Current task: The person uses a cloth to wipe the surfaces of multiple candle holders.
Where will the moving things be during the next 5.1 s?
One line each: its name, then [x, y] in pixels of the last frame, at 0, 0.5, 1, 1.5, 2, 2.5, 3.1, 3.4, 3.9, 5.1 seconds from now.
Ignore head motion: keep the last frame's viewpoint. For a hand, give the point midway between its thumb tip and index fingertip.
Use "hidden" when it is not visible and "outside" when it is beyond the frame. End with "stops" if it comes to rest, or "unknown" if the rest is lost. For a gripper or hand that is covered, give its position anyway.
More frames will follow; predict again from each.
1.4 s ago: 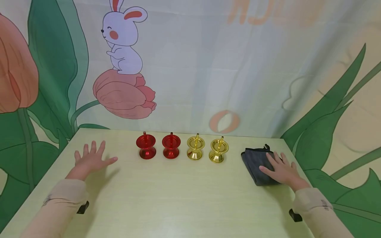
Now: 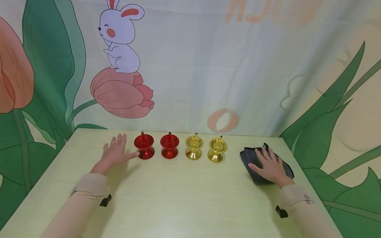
red candle holder: [145, 145] [145, 145] [145, 145] [146, 145] [146, 145] [144, 146] [139, 144] [141, 144] [150, 145] [176, 166]
dark gray cloth: [265, 165] [265, 165] [265, 165] [265, 165] [266, 163] [266, 165] [270, 166] [270, 164] [265, 162] [230, 165]
left hand: [137, 142] [145, 140] [149, 140] [150, 140] [148, 139] [146, 140] [142, 138] [145, 138] [154, 139] [180, 160]
right hand: [248, 155] [248, 161] [248, 167] [249, 170] [251, 166] [252, 162] [263, 153] [265, 150] [260, 147] [227, 149]

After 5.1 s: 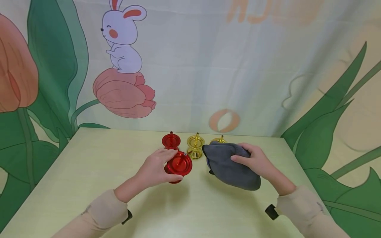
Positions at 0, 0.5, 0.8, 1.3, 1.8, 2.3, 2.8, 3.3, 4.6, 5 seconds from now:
red candle holder: [178, 166] [182, 174] [183, 176] [185, 178] [186, 175] [183, 172] stops
dark gray cloth: [232, 166] [226, 167] [220, 168] [214, 171] [210, 176] [201, 174] [202, 180] [203, 182] [203, 173] [204, 174]
left hand: [181, 160] [186, 168] [187, 171] [188, 173] [188, 170] [187, 166] [188, 164] stops
right hand: [228, 150] [222, 151] [216, 153] [206, 157] [200, 160] [199, 162] [199, 161] [201, 161] [199, 167] [192, 168]

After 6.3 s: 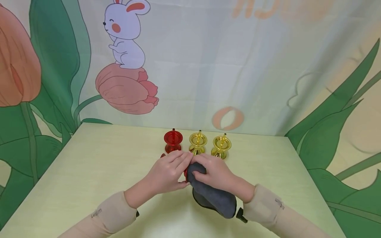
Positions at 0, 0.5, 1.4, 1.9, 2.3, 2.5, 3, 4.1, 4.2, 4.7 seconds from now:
red candle holder: [186, 173] [187, 173] [187, 169] [188, 169] [184, 170] [184, 169] [184, 168] [178, 160] [177, 158] [182, 162]
dark gray cloth: [210, 190] [214, 191] [214, 188] [213, 188] [211, 188] [210, 187] [209, 185] [212, 175] [212, 175] [212, 181]
left hand: [192, 165] [194, 168] [194, 164] [194, 164] [192, 165] [192, 165] [191, 162] [183, 156] [183, 155] [188, 157]
right hand: [192, 164] [196, 166] [196, 164] [195, 162] [194, 165] [193, 163] [193, 162] [201, 149] [202, 149] [198, 153]

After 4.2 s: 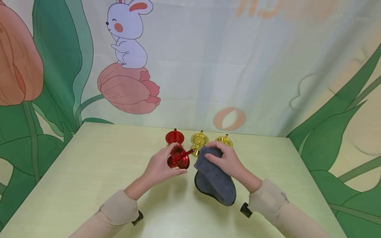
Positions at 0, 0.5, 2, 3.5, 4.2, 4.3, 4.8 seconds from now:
red candle holder: [179, 158] [184, 162] [180, 160] [185, 164] stops
dark gray cloth: [214, 176] [214, 181] [201, 183] [205, 175] [208, 179] stops
left hand: [185, 155] [190, 158] [187, 155] [192, 160] stops
right hand: [204, 149] [200, 154] [193, 161] [194, 153] [198, 153] stops

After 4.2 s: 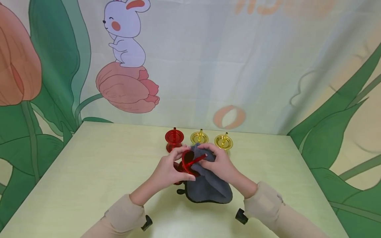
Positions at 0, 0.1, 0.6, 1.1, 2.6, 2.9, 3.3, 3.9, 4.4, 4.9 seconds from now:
dark gray cloth: [207, 178] [207, 178] [207, 177] [206, 177] [208, 178] [206, 177] [207, 175] [205, 174] [205, 175] [204, 164]

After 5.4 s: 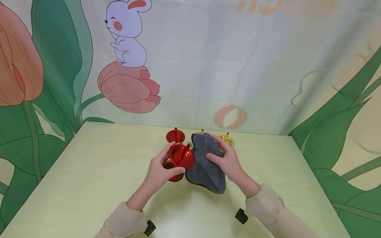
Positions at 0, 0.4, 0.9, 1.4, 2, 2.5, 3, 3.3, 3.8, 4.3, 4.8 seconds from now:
red candle holder: [180, 161] [178, 155] [178, 155] [178, 158] [183, 163] [188, 169] [188, 163] [187, 166] [190, 163] [190, 175] [192, 164]
dark gray cloth: [206, 165] [198, 177] [195, 182] [196, 184] [201, 185] [206, 185] [206, 184] [207, 185] [208, 179] [212, 188] [212, 183]
left hand: [182, 151] [180, 146] [178, 146] [180, 149] [185, 153] [188, 157] [186, 153] [189, 156] [187, 154] [190, 163] [187, 156]
right hand: [207, 143] [196, 154] [191, 161] [189, 161] [195, 158] [198, 158] [200, 156] [197, 158] [201, 154] [199, 162] [203, 157]

